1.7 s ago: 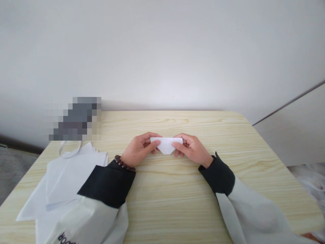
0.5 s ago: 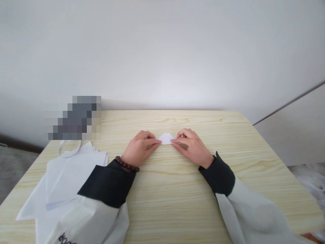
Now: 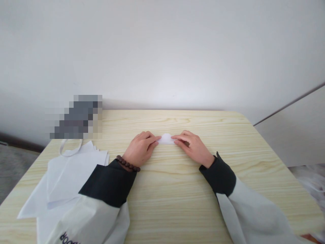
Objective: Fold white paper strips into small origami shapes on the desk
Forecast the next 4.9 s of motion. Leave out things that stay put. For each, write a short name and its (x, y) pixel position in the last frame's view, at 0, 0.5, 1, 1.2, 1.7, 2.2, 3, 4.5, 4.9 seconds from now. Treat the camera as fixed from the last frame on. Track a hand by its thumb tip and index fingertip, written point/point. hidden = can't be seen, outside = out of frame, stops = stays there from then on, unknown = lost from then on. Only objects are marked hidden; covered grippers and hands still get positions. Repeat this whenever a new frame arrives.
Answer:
left hand: (158, 142)/(162, 138) (159, 142)/(162, 140) (157, 142)/(161, 139) (156, 142)/(161, 139) (156, 142)/(161, 139) (156, 141)/(163, 137) (163, 145)/(166, 142) (165, 145)/(166, 146) (160, 140)/(161, 142)
right hand: (175, 141)/(171, 139) (174, 141)/(169, 138) (175, 141)/(170, 136) (178, 143)/(165, 143) (190, 142)/(176, 147) (187, 141)/(178, 147) (176, 143)/(173, 142) (170, 147)/(167, 146) (177, 141)/(173, 141)

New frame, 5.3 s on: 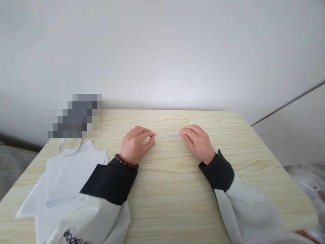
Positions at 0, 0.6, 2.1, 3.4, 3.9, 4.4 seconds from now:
small folded white paper: (167, 136) (167, 143) (165, 149) (170, 148) (166, 136) (165, 132)
left hand: (154, 136)/(157, 137) (163, 142)/(164, 142) (166, 147)/(166, 148) (160, 145)/(161, 148) (154, 136)/(154, 137) (157, 135)/(153, 131)
right hand: (182, 135)/(179, 136) (174, 142)/(171, 143) (171, 148)/(170, 150) (180, 141)/(180, 146) (180, 139)/(176, 139) (177, 142)/(170, 135)

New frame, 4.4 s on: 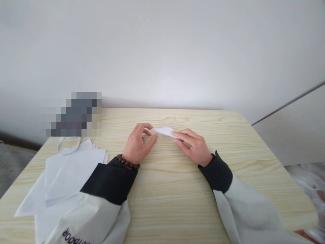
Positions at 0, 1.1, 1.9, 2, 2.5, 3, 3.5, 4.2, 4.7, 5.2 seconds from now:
small folded white paper: (165, 131) (167, 142) (165, 140) (165, 141) (164, 142) (166, 143) (169, 139) (168, 144) (167, 138) (166, 137)
left hand: (157, 134)/(153, 130) (165, 143)/(166, 143) (164, 142)/(167, 141) (164, 142)/(168, 140) (165, 143)/(168, 142) (165, 144)/(168, 143) (163, 142)/(168, 141) (166, 145)/(168, 144) (160, 140)/(166, 136) (159, 139)/(164, 134)
right hand: (177, 142)/(170, 134) (172, 146)/(172, 142) (174, 144)/(168, 141) (174, 144)/(168, 141) (173, 144)/(167, 141) (171, 145)/(169, 144) (172, 143)/(171, 139) (170, 144)/(170, 144) (174, 141)/(171, 140) (174, 140)/(173, 139)

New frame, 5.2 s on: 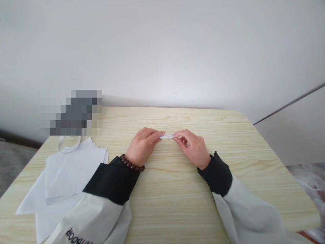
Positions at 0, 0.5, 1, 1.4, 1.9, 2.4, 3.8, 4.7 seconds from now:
small folded white paper: (167, 136) (165, 136) (167, 136) (165, 135) (165, 137) (166, 140) (158, 145) (159, 145)
left hand: (160, 138)/(165, 133) (157, 137)/(161, 135) (161, 139)/(165, 138) (156, 136)/(161, 133) (161, 139)/(163, 134) (166, 142)/(167, 139) (169, 143)/(167, 146) (168, 144)/(168, 147)
right hand: (175, 139)/(174, 138) (178, 139)/(170, 137) (175, 139)/(174, 130) (177, 138)/(174, 132) (176, 138)/(171, 137) (174, 141)/(171, 141) (174, 148)/(169, 148) (175, 147)/(172, 149)

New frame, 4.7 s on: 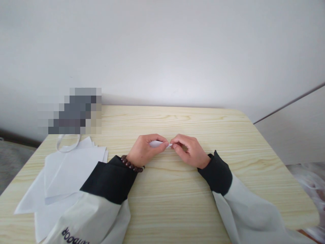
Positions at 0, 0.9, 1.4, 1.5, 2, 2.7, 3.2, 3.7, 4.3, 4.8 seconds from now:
small folded white paper: (159, 144) (167, 134) (170, 133) (170, 134) (172, 139) (171, 137) (172, 138) (172, 140) (170, 142) (171, 143)
left hand: (168, 143)/(168, 146) (166, 141)/(165, 134) (165, 138)/(161, 134) (165, 138)/(161, 136) (166, 139)/(161, 139) (163, 136)/(163, 137) (166, 141)/(164, 141) (165, 141)/(164, 141) (164, 141)/(165, 144) (166, 144)/(165, 146)
right hand: (175, 146)/(171, 148) (180, 137)/(179, 136) (176, 137)/(176, 137) (175, 139)/(175, 137) (174, 142)/(173, 142) (175, 139)/(172, 138) (174, 140)/(172, 139) (172, 142)/(171, 141) stops

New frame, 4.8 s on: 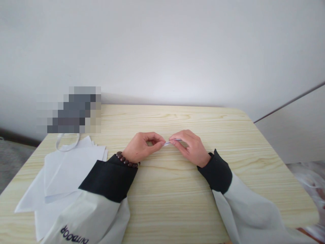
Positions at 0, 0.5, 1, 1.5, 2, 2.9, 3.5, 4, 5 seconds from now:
small folded white paper: (171, 142) (170, 143) (170, 143) (174, 142) (175, 140) (174, 138) (171, 137) (166, 129) (165, 132)
left hand: (165, 143)/(164, 145) (164, 143)/(165, 146) (164, 145)/(165, 147) (161, 143)/(162, 145) (163, 143)/(163, 143) (162, 140)/(162, 139) (158, 138)/(159, 139) (153, 133)/(153, 137) (157, 136)/(159, 142)
right hand: (172, 143)/(169, 142) (172, 144)/(170, 144) (172, 144)/(170, 144) (169, 146)/(169, 139) (170, 143)/(171, 139) (171, 142)/(172, 137) (169, 143)/(171, 135) (180, 132)/(174, 131) (177, 136)/(173, 136)

